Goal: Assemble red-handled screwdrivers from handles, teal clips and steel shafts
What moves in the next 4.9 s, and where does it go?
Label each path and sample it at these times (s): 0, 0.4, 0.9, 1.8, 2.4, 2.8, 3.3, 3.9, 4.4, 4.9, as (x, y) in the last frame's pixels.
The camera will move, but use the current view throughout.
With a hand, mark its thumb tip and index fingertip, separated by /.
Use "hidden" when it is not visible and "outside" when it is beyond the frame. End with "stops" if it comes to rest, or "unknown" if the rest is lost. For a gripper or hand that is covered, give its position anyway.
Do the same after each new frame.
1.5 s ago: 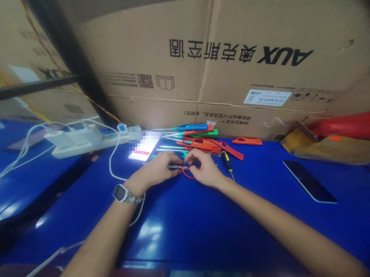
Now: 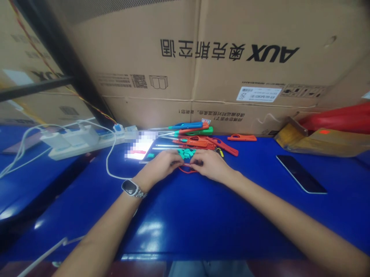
left hand: (182, 163)/(184, 166) (181, 163)/(183, 167) (176, 170)/(182, 172) (176, 170)/(180, 174) (177, 170)/(180, 174) (182, 170)/(183, 171) (179, 160)/(182, 160) (173, 154)/(177, 155) (183, 153)/(184, 148) (190, 151)/(188, 154)
right hand: (191, 165)/(191, 167) (191, 165)/(190, 167) (193, 166)/(193, 169) (193, 166)/(192, 168) (192, 166)/(191, 168) (194, 166)/(193, 170) (196, 166)/(195, 165) (180, 160)/(181, 155) (190, 156)/(190, 156) (192, 158)/(193, 150)

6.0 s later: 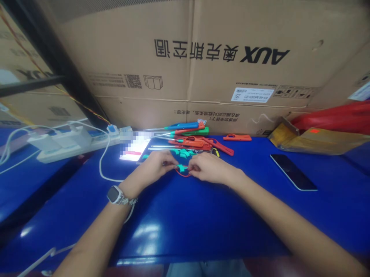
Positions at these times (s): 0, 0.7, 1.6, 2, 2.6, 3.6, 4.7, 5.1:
red handle with steel shaft: (184, 172) (184, 173) (191, 173) (192, 172) (192, 173) (192, 173) (184, 175) (184, 175)
teal trigger clip: (182, 168) (185, 169) (187, 172) stops
left hand: (178, 166)/(180, 168) (179, 168)/(183, 169) (181, 169)/(184, 172) (182, 168)/(185, 169) (183, 166)/(184, 169) (184, 170)/(187, 174) (181, 176)/(182, 179) (182, 176)/(182, 179)
right hand: (193, 172)/(190, 175) (191, 173)/(192, 175) (200, 178)/(198, 171) (200, 178)/(197, 171) (200, 178)/(198, 171) (189, 176)/(189, 170) (187, 174)/(188, 174) (189, 173)/(190, 174)

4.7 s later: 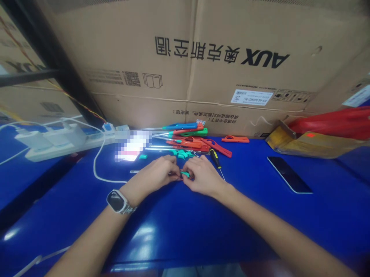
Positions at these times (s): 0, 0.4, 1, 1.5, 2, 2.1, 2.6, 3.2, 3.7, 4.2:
left hand: (179, 177)/(179, 180) (179, 177)/(179, 180) (180, 177)/(180, 179) (179, 176)/(180, 179) (179, 175)/(180, 177) (178, 171)/(179, 170) (177, 170)/(179, 172) (179, 174)/(178, 171) (179, 173)/(178, 171) (178, 169)/(179, 171)
right hand: (185, 176)/(185, 175) (187, 174)/(187, 175) (189, 174)/(188, 173) (187, 171)/(187, 174) (187, 171)/(187, 174) (187, 171)/(186, 174) (187, 171)/(185, 175) (188, 172)/(187, 175) (188, 169)/(186, 172) (188, 167)/(187, 171)

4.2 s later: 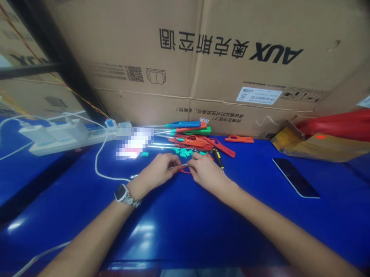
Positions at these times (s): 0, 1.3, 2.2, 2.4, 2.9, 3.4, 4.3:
red handle with steel shaft: (184, 168) (198, 169) (181, 168) stops
left hand: (180, 167)/(180, 170) (190, 174)/(191, 177) (179, 167)/(182, 167) (179, 167)/(182, 170) (178, 166)/(180, 169) stops
right hand: (190, 166)/(189, 170) (199, 174)/(201, 171) (183, 170)/(184, 167) (183, 170)/(183, 168) (185, 170)/(188, 172) (186, 170)/(188, 171) (185, 170)/(181, 172)

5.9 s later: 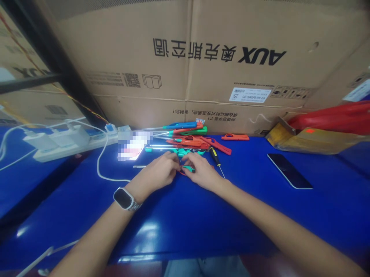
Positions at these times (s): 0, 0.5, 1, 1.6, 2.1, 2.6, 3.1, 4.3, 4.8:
red handle with steel shaft: (183, 170) (192, 169) (192, 169) (192, 169) (192, 169) (183, 169) (183, 168) (185, 168) (186, 169)
red handle cover shell: hidden hidden (186, 140) (198, 156) (200, 161) (195, 167) (195, 167) (195, 169) (197, 170)
left hand: (173, 169)/(180, 174) (174, 164)/(182, 164) (169, 156)/(176, 157) (186, 158)/(189, 153) (190, 151)/(190, 152) (176, 156)/(177, 159) (170, 168)/(176, 166) (182, 168)/(184, 166) (184, 167)/(182, 168)
right hand: (186, 169)/(182, 164) (195, 151)/(189, 149) (186, 143)/(185, 142) (203, 154)/(197, 149) (195, 170)/(192, 158) (192, 175)/(190, 166) (192, 175)/(189, 166) (188, 174)/(191, 169) (190, 176)/(192, 170)

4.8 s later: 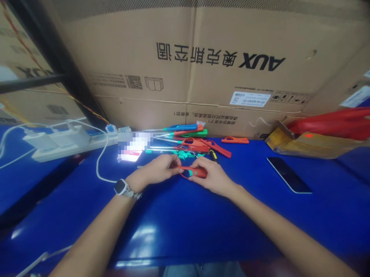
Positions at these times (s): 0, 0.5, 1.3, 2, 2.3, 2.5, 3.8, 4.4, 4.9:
red handle with steel shaft: (186, 171) (188, 166) (188, 165) (156, 162) (171, 150) (179, 155) (187, 162) (192, 160) (189, 157)
teal trigger clip: (191, 173) (189, 171) (184, 166) hidden hidden hidden hidden hidden (185, 159)
red handle cover shell: (197, 172) (196, 168) (194, 184) (148, 177) (143, 187) hidden hidden hidden (183, 162)
small teal collar: hidden hidden hidden hidden (183, 156) (202, 141) (213, 144) (191, 155) (194, 153)
left hand: (184, 169)/(182, 170) (186, 167)/(188, 165) (185, 141)/(193, 152) (177, 145)/(170, 156) (179, 150)/(174, 160) (182, 157)/(178, 165) (187, 164)/(182, 169) (187, 167)/(190, 152) (188, 168)/(191, 148)
right hand: (190, 178)/(192, 172) (194, 171)/(194, 170) (182, 171)/(184, 171) (183, 162)/(182, 157) (180, 158)/(181, 156) (195, 144)/(194, 142) (212, 139)/(214, 146) (185, 156)/(191, 161) (192, 148)/(196, 158)

